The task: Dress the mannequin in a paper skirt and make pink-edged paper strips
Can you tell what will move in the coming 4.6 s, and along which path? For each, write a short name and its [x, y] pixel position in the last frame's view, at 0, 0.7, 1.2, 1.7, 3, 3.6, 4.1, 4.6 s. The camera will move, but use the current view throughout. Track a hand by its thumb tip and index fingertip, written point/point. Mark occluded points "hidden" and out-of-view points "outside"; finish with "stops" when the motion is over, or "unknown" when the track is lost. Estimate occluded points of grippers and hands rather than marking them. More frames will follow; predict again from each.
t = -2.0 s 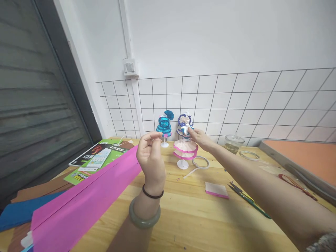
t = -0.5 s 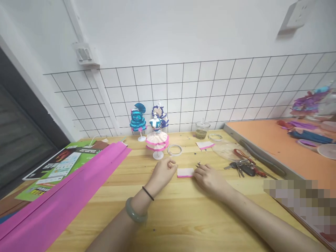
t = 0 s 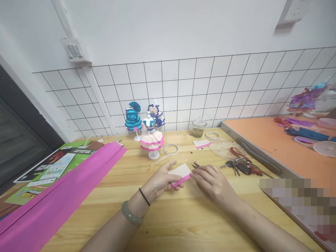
white paper strip with pink edge: [180, 174] [184, 176] [185, 172] [180, 174] [178, 169] [178, 167] [181, 173] [181, 173]
white paper strip with pink edge: [202, 143] [202, 143] [202, 143] [202, 143] [198, 143] [194, 147] [193, 162] [181, 175]
left hand: [184, 177]/[175, 162] [193, 186]/[179, 165] [189, 181]/[184, 170] [182, 176]/[179, 174] [179, 173]/[178, 171] [177, 173]/[177, 170] [177, 174]/[171, 162] [187, 177]/[181, 167]
right hand: [199, 181]/[188, 177] [192, 180]/[192, 170] [194, 175]/[194, 167] [198, 170]/[195, 165] [199, 148]/[199, 143] [201, 147]/[198, 142] [200, 168]/[195, 165] [191, 185]/[183, 182]

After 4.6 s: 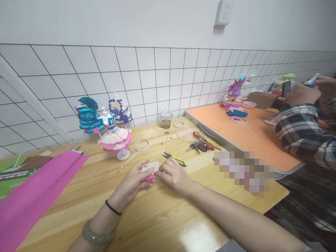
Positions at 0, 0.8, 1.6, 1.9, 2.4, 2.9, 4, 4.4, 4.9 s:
white paper strip with pink edge: [151, 169] [156, 168] [155, 180] [154, 181] [155, 179] [156, 173] [157, 178] [153, 174] [154, 173]
left hand: [156, 169]/[151, 161] [155, 172]/[147, 152] [146, 171]/[145, 167] [144, 169]/[144, 164] [156, 177]/[153, 160] [157, 174]/[153, 161] [161, 173]/[163, 170] [156, 168]/[157, 166] [155, 168]/[154, 165]
right hand: [160, 176]/[153, 175] [162, 171]/[162, 159] [162, 177]/[161, 167] [162, 177]/[161, 166] [163, 174]/[160, 162] [164, 171]/[163, 158] [161, 174]/[161, 160] [161, 175]/[160, 162] [164, 169]/[163, 158]

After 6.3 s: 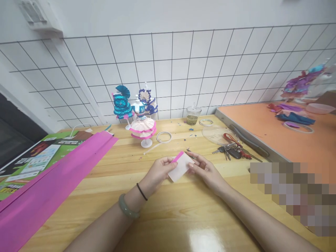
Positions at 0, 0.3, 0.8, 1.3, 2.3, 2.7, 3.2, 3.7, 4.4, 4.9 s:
white paper strip with pink edge: [181, 166] [182, 165] [180, 163] [178, 160] [182, 168] [182, 167] [181, 168] [174, 168] [175, 164] [175, 163]
left hand: [180, 164]/[178, 164] [180, 164]/[182, 162] [180, 163]/[177, 161] [178, 162]/[175, 160] [182, 167]/[181, 166] [182, 166]/[180, 166] [181, 167]/[180, 164] [175, 166]/[175, 157] [176, 168]/[170, 150] [176, 163]/[168, 147]
right hand: [189, 164]/[186, 153] [185, 171]/[182, 158] [184, 170]/[182, 159] [185, 169]/[194, 168] [185, 167]/[185, 166] [186, 168]/[185, 164] [186, 167]/[185, 162] [185, 169]/[187, 167] [185, 168]/[183, 163] [183, 173]/[181, 166]

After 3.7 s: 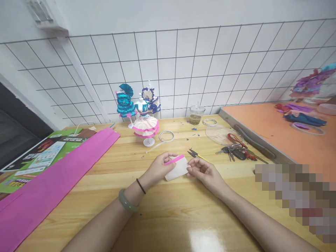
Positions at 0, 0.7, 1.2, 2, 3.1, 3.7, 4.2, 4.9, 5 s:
white paper strip with pink edge: [176, 167] [177, 163] [178, 162] [181, 161] [181, 162] [186, 170] [185, 178] [182, 168] [183, 167]
left hand: [178, 165]/[178, 156] [179, 167]/[173, 149] [179, 163]/[170, 146] [180, 162]/[169, 145] [176, 159]/[173, 150] [186, 170]/[184, 164] [188, 172]/[184, 174] [183, 164]/[180, 163] [183, 163]/[180, 163]
right hand: [188, 169]/[189, 166] [188, 168]/[186, 163] [186, 172]/[183, 165] [190, 167]/[187, 161] [191, 168]/[189, 167] [192, 165]/[194, 157] [189, 167]/[190, 158] [189, 167]/[188, 157] [189, 166]/[189, 153]

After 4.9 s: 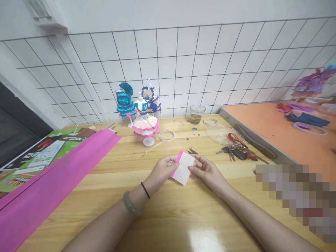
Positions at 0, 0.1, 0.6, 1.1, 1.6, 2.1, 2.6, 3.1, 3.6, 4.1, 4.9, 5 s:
left hand: [183, 164]/[180, 163] [183, 163]/[180, 163] [183, 164]/[180, 163] [185, 166]/[186, 161] [188, 169]/[187, 167] [187, 168]/[185, 166] [188, 168]/[187, 169] [187, 168]/[185, 168] [187, 169]/[185, 169] [190, 170]/[187, 171] [187, 167]/[185, 168] [186, 167]/[184, 167]

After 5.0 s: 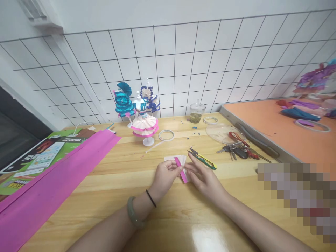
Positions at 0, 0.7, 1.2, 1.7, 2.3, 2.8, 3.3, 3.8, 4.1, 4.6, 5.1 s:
white paper strip with pink edge: [171, 159] [172, 163] [173, 162] [181, 173] [181, 167] [191, 166] [191, 168] [191, 169] [194, 167] [192, 169] [192, 170]
white paper strip with pink edge: [182, 169] [160, 151] [163, 152] [170, 165] [174, 164] [177, 166] [178, 167] [181, 170] [180, 167] [181, 169] [182, 170]
left hand: [186, 168]/[184, 168] [163, 150]/[161, 142] [164, 152]/[164, 147] [173, 165]/[177, 157] [177, 162]/[177, 154] [180, 165]/[180, 156] [180, 166]/[179, 159] [184, 169]/[182, 162] [183, 166]/[181, 160] [184, 169]/[182, 164] [185, 170]/[185, 162]
right hand: [189, 172]/[186, 151] [182, 171]/[176, 169] [189, 171]/[180, 165] [194, 174]/[184, 168] [191, 162]/[190, 158] [191, 165]/[185, 161] [188, 168]/[183, 161] [186, 169]/[182, 165] [188, 166]/[186, 163] [185, 169]/[182, 167] [184, 169]/[182, 168]

